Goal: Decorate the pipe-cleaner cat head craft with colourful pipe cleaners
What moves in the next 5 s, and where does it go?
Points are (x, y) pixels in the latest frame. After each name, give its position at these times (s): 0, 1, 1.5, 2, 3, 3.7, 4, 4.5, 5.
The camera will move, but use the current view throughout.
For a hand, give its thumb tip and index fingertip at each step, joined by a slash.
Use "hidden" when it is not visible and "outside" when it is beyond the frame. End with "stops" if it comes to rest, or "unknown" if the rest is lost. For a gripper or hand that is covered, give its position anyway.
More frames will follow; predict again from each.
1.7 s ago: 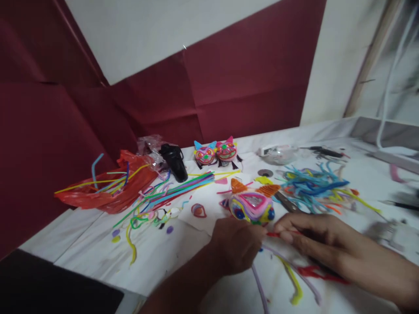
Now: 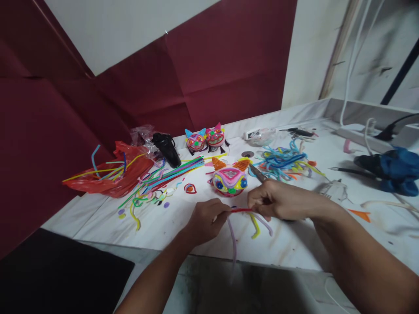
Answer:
pipe-cleaner cat head with orange ears: (230, 180) (226, 178) (225, 178) (224, 179) (221, 178) (222, 180) stops
long red pipe cleaner: (249, 210) (248, 205) (244, 193) (232, 192) (228, 192) (233, 193) (234, 193) (241, 194) (243, 205)
left hand: (230, 212)/(232, 214) (225, 193)/(214, 169) (222, 191)/(214, 168) (223, 192)/(214, 170) (216, 191)/(208, 170) (211, 183)/(214, 171) (213, 182)/(214, 173) (218, 192)/(214, 171) (222, 191)/(216, 168)
right hand: (258, 213)/(261, 219) (249, 196)/(239, 193) (244, 185)/(244, 183) (234, 181)/(238, 177) (232, 184)/(233, 177) (238, 185)/(237, 178) (238, 183)/(239, 177) (243, 188)/(246, 194) (247, 197)/(246, 203)

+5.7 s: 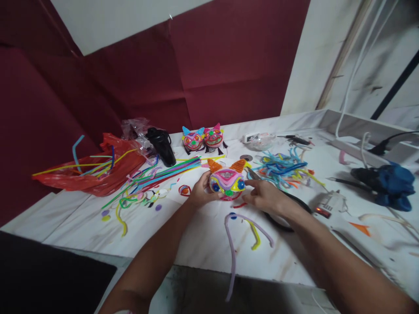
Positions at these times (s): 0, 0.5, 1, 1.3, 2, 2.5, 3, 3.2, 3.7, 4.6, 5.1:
long red pipe cleaner: (241, 205) (263, 194) (258, 203) (268, 215) (268, 212) (261, 206) (259, 206) stops
left hand: (225, 195)/(216, 170) (206, 180)/(203, 173) (239, 202)/(244, 201) (230, 201)/(235, 205) (225, 187)/(232, 188) (220, 178)/(226, 178) (223, 175)/(227, 177) (223, 174)/(227, 177) (221, 174)/(226, 176) stops
right hand: (244, 198)/(238, 189) (251, 188)/(258, 195) (250, 193)/(249, 203) (244, 205)/(246, 212) (250, 189)/(250, 197) (241, 180)/(239, 183) (243, 178)/(240, 180) stops

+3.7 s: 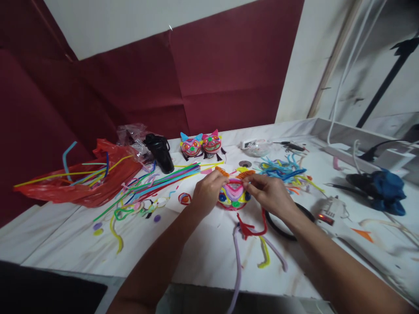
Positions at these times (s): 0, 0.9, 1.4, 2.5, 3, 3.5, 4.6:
long red pipe cleaner: (263, 215) (263, 218) (264, 218) (262, 219) (260, 217) (266, 211) (222, 205)
left hand: (225, 182)/(229, 183) (221, 180)/(226, 181) (222, 182)/(227, 182) (223, 186)/(229, 184) (227, 187)/(233, 182) stops

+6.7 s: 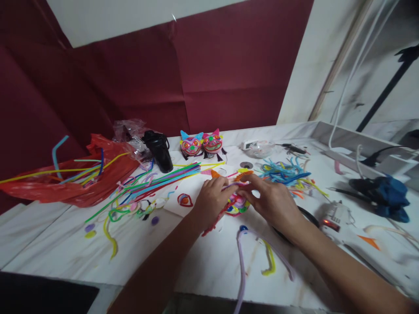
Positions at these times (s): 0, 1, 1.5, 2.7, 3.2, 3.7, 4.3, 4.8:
long red pipe cleaner: (221, 214) (238, 184) (239, 183) (237, 182) (213, 209) (212, 233) (207, 252) (222, 248)
large black-handled scissors: (298, 210) (298, 210) (298, 210) (298, 210) (298, 210) (298, 210) (288, 213) (309, 236)
left hand: (236, 193)/(237, 187) (235, 202)/(229, 199) (230, 190)/(231, 193) (227, 187)/(226, 193) (225, 183)/(219, 184) (227, 204)/(219, 206) (220, 219)/(213, 221) (235, 216)/(225, 218)
right hand: (242, 189)/(239, 183) (243, 188)/(241, 183) (243, 190)/(242, 183) (246, 185)/(243, 183) (280, 185)/(273, 184) unknown

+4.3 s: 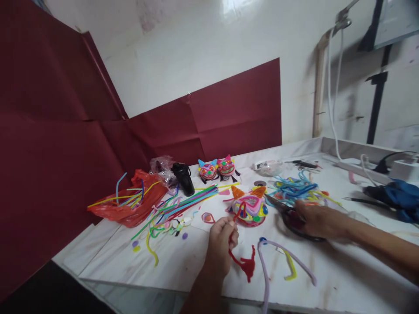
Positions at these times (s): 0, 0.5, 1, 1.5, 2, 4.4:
long red pipe cleaner: (230, 248) (243, 243) (259, 244) (266, 245) (277, 252) (259, 246)
large black-handled scissors: (287, 212) (298, 221) (315, 236) (346, 263) (356, 256) (342, 252)
left hand: (237, 221)/(233, 226) (247, 217)/(242, 223) (257, 213)/(253, 220) (264, 215)/(260, 224) (277, 224)/(272, 230) (248, 237)/(251, 239)

